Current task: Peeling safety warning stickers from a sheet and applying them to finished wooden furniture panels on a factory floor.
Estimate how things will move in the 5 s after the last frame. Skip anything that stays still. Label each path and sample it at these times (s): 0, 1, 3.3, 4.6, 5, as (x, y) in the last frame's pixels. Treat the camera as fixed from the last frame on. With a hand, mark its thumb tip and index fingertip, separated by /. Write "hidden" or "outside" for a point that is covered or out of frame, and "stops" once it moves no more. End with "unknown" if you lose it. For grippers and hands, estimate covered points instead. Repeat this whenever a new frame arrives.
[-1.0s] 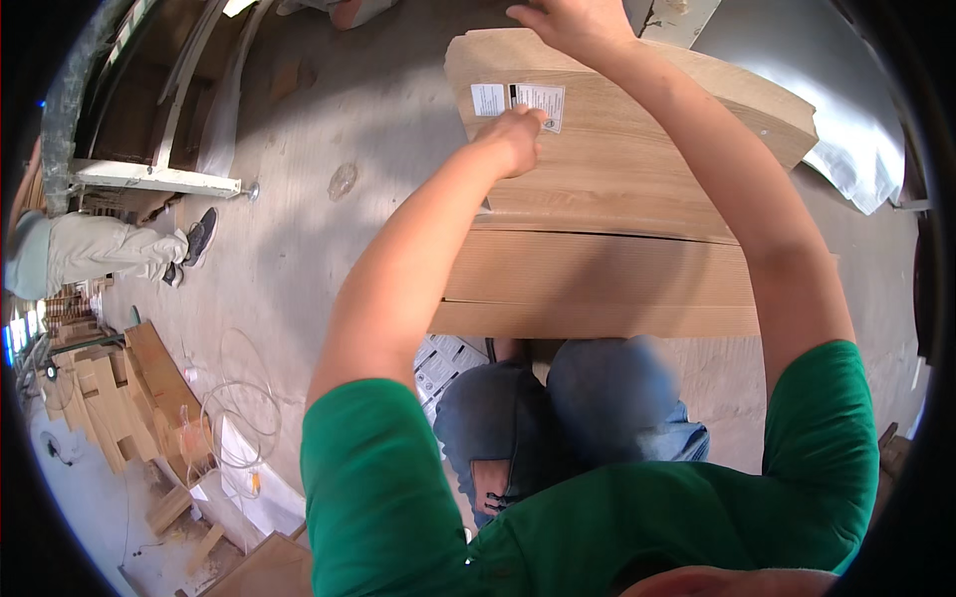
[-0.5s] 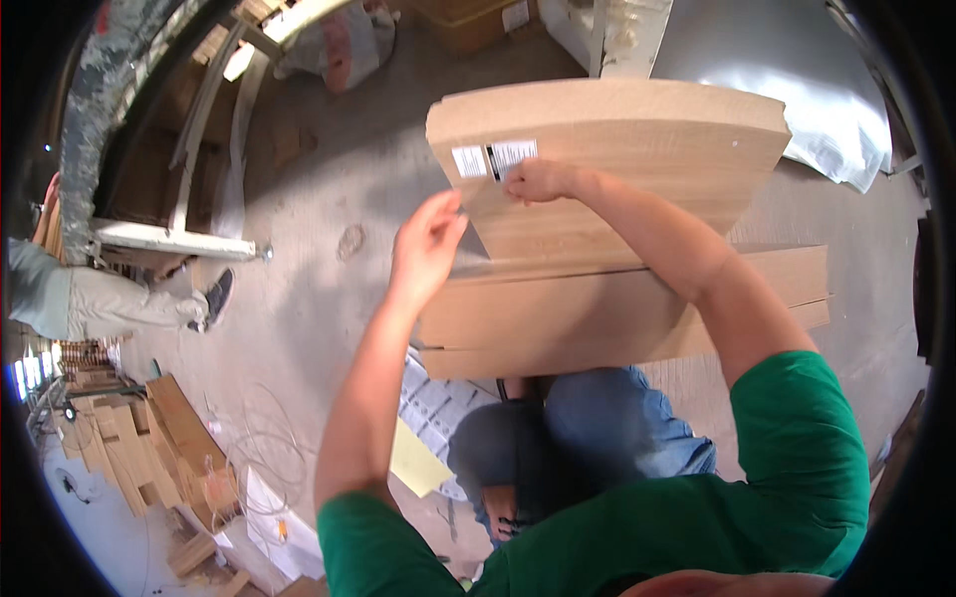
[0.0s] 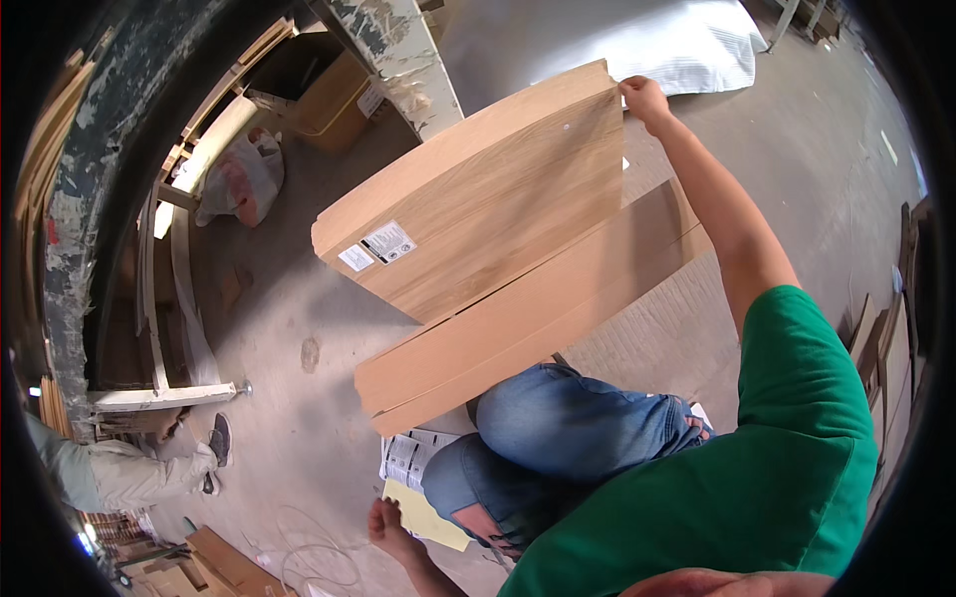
wooden panel with warning sticker: (490, 213) (497, 213) (490, 252) stops
left hand: (384, 504)/(382, 500) (397, 521)/(390, 515) unknown
right hand: (611, 91)/(614, 93) (636, 96)/(640, 100) unknown

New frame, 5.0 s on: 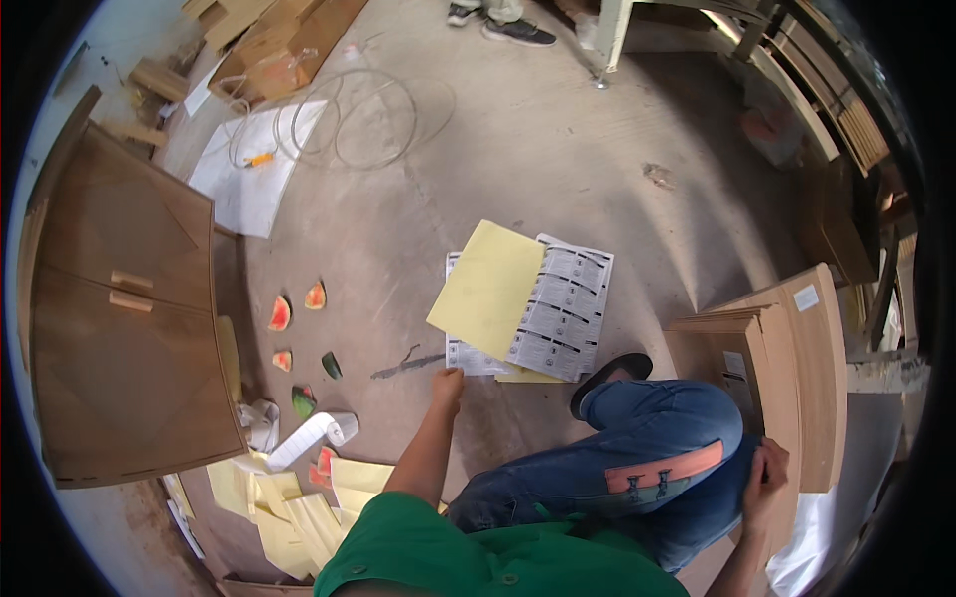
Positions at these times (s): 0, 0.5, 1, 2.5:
yellow-backed warning sticker sheet: (523, 300) (529, 295) (544, 297) (568, 267)
left hand: (468, 369)/(466, 367) (561, 368)/(555, 357) (517, 345)/(502, 324) (590, 335)/(586, 322)
right hand: (767, 452)/(763, 447) (756, 444)/(757, 439) (753, 445)/(755, 440) (741, 449)/(746, 446)

